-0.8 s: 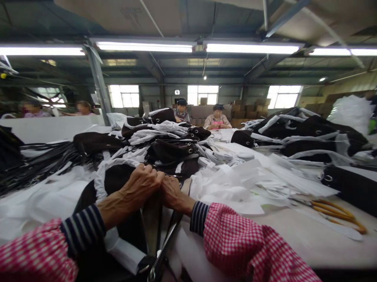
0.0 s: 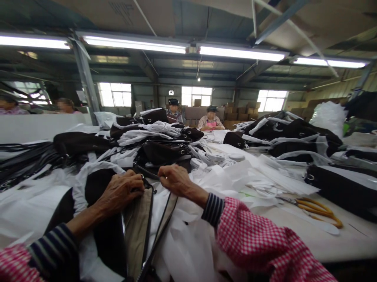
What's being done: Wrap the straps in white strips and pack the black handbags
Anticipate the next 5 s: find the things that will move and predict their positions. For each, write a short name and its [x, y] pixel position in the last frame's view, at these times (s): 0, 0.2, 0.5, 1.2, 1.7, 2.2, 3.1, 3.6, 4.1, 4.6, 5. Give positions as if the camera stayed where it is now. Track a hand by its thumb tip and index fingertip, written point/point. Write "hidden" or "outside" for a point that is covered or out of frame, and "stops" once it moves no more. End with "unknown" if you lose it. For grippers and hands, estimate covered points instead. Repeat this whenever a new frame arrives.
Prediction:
black handbag with tan lining: [112, 229] [111, 235] [111, 231] [109, 231] [108, 222] [108, 219] [113, 246] [116, 249] stops
white-wrapped strap with metal clasps: hidden hidden hidden hidden hidden hidden [171, 198] [162, 200] stops
right hand: [162, 177]/[159, 177] [189, 166]/[187, 168] [194, 167]/[191, 170] [210, 183]/[213, 189] [204, 173]/[202, 175] unknown

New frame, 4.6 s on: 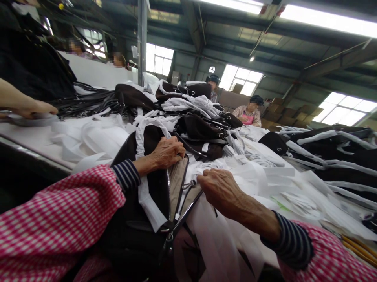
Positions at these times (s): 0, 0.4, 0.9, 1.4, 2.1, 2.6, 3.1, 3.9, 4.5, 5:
black handbag with tan lining: [155, 192] [155, 193] [155, 192] [154, 200] [157, 199] [159, 199] [156, 200] [156, 199] [156, 199] [148, 197]
white-wrapped strap with metal clasps: [198, 172] [198, 171] [198, 170] [202, 172] [205, 176] [206, 177] [206, 177] [204, 177] [197, 173] [202, 167]
left hand: [181, 157]/[182, 159] [182, 157]/[182, 159] [181, 157]/[182, 159] [191, 191]/[184, 186] [194, 196]/[192, 195] [202, 203]/[199, 204] [196, 195]/[199, 193] [194, 186]/[194, 187] [188, 178]/[186, 178] [169, 159]/[173, 158]
right hand: [208, 187]/[204, 189] [217, 188]/[209, 190] [214, 186]/[207, 189] [212, 190]/[204, 189] [218, 184]/[215, 189] [215, 186]/[214, 191] [218, 188]/[215, 194] [212, 185]/[201, 183] [201, 181]/[197, 184] [185, 168]/[182, 168]

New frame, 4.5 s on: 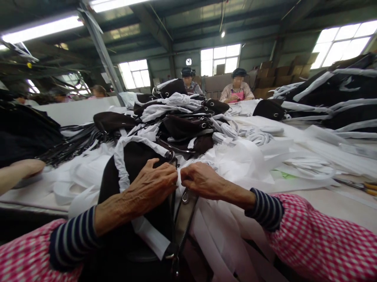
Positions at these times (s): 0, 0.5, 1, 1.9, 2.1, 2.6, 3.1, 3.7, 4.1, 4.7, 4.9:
white-wrapped strap with metal clasps: [183, 174] [191, 165] [192, 165] [192, 165] [194, 165] [193, 167] [195, 166] [184, 171] [186, 173] [190, 174] [190, 175]
left hand: [174, 182]/[174, 182] [154, 170]/[158, 167] [163, 169]/[160, 168] [160, 170]/[161, 173] [157, 168]/[160, 170] [160, 167]/[165, 168] [159, 161]/[156, 165] [155, 161]/[155, 163] [160, 169]/[158, 170] [159, 168]/[163, 168] [161, 169]/[167, 170]
right hand: [187, 181]/[185, 185] [174, 172]/[172, 173] [175, 172]/[173, 173] [174, 171]/[173, 172] [175, 171]/[172, 172] [175, 172]/[172, 170] [174, 171]/[172, 171] [166, 172]/[167, 171] [166, 168]/[173, 167] [170, 169]/[176, 169] [170, 167]/[175, 168]

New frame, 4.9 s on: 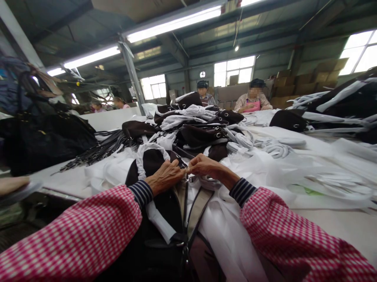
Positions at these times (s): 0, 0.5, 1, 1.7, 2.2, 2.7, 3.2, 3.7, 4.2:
white-wrapped strap with metal clasps: [206, 182] [205, 181] [202, 180] [207, 173] [208, 173] [208, 177] [203, 177] [203, 179] [200, 182]
left hand: [178, 174]/[183, 175] [172, 165]/[172, 169] [170, 166]/[173, 170] [172, 168]/[177, 170] [174, 168]/[176, 171] [175, 173]/[176, 173] [177, 175]/[177, 177] [183, 171]/[180, 172] [180, 166]/[184, 163]
right hand: [188, 172]/[192, 174] [185, 177]/[188, 177] [180, 176]/[182, 176] [180, 173]/[179, 171] [182, 173]/[180, 173] [182, 171]/[181, 174] [198, 188]/[193, 194] [183, 180]/[183, 182] [182, 164]/[184, 169]

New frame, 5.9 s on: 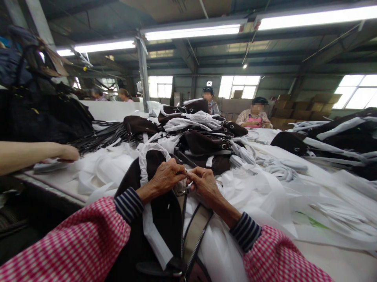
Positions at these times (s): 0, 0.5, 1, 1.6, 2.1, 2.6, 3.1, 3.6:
black handbag with tan lining: [162, 221] [162, 221] [164, 222] [160, 229] [154, 228] [149, 224] [140, 220] [147, 227]
white-wrapped strap with metal clasps: [201, 194] [201, 194] [201, 194] [204, 192] [202, 191] [185, 187] [166, 187] [176, 200]
left hand: [185, 174]/[185, 177] [185, 174]/[186, 177] [185, 175]/[186, 178] [167, 195]/[178, 202] [158, 202]/[174, 207] [150, 187]/[161, 194] [161, 182]/[157, 189] [159, 180]/[170, 190]
right hand: [187, 172]/[187, 178] [186, 172]/[187, 177] [187, 173]/[190, 178] [211, 191]/[204, 188] [213, 206]/[204, 191] [190, 194]/[186, 184] [165, 212]/[162, 203] [175, 219]/[172, 197]

